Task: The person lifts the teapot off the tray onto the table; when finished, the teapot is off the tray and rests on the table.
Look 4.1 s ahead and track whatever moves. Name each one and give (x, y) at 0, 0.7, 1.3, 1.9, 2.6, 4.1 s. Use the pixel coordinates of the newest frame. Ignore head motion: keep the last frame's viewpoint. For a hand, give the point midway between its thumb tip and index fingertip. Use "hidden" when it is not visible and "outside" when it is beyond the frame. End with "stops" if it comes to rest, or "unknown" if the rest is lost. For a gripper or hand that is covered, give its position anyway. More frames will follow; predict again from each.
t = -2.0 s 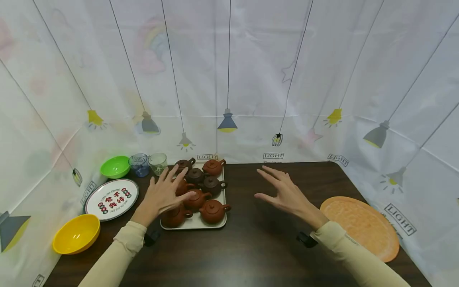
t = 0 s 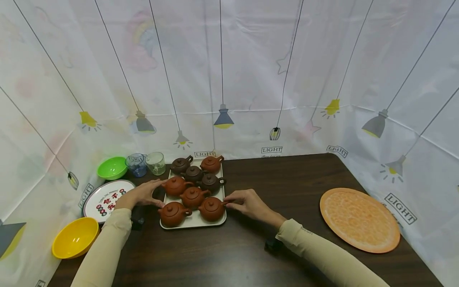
reddish-brown clay teapot: (212, 208) (211, 207) (228, 183) (237, 162) stops
right hand: (233, 202) (233, 200) (249, 177) (255, 160) (257, 160) (220, 173)

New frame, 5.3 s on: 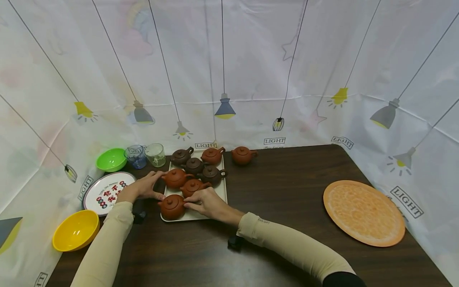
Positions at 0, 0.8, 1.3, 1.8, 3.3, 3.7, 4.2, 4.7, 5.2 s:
reddish-brown clay teapot: (172, 207) (174, 207) (192, 197) (242, 174) (270, 156) stops
right hand: (193, 201) (196, 199) (216, 188) (264, 168) (287, 152) (287, 151) (283, 146) (248, 155) (221, 181)

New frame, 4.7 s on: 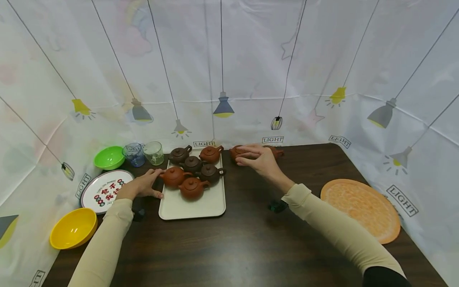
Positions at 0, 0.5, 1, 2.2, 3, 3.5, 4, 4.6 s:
reddish-brown clay teapot: (191, 188) (191, 188) (192, 189) (192, 186) (249, 158) (279, 149) (297, 146) (293, 152)
right hand: (247, 154) (219, 179) (214, 183) (213, 180) (269, 154) (298, 146) (314, 146) (309, 152)

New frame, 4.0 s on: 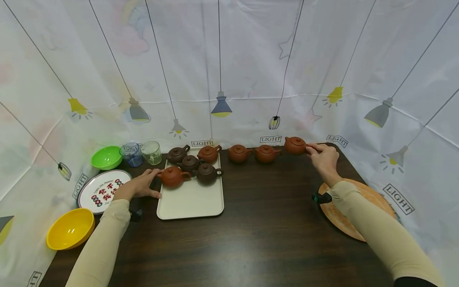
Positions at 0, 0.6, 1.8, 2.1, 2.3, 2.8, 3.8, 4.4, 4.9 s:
dark brown clay teapot: (207, 174) (207, 174) (207, 174) (207, 174) (207, 174) (207, 174) (206, 173) (211, 167) (247, 150)
right hand: (312, 146) (306, 151) (297, 137) (271, 138) (257, 141) (228, 166) (224, 169) (230, 163) (266, 148)

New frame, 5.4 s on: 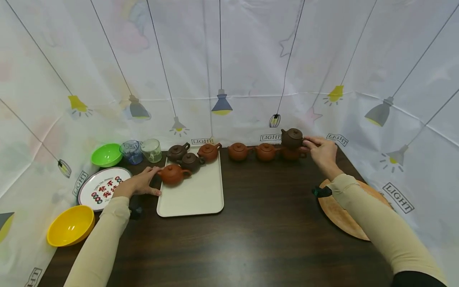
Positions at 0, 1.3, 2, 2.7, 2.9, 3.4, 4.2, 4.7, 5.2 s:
dark brown clay teapot: (292, 139) (315, 150) stops
reddish-brown clay teapot: (172, 175) (172, 175) (172, 175) (172, 175) (172, 175) (172, 175) (172, 176) (178, 176) (209, 166)
right hand: (309, 139) (328, 151) (323, 138) (248, 143) (227, 153) (198, 169) (194, 174) (200, 174) (230, 165)

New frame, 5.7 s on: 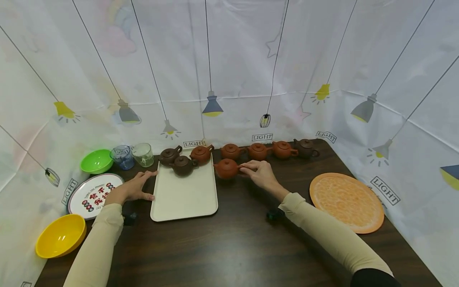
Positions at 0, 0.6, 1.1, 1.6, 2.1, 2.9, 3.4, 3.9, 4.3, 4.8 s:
dark brown clay teapot: (183, 166) (183, 166) (183, 166) (183, 166) (183, 166) (182, 166) (182, 166) (184, 162) (210, 156) (254, 155)
right hand: (248, 167) (250, 167) (250, 164) (231, 152) (203, 156) (199, 162) (199, 163) (204, 158) (230, 153) (270, 153)

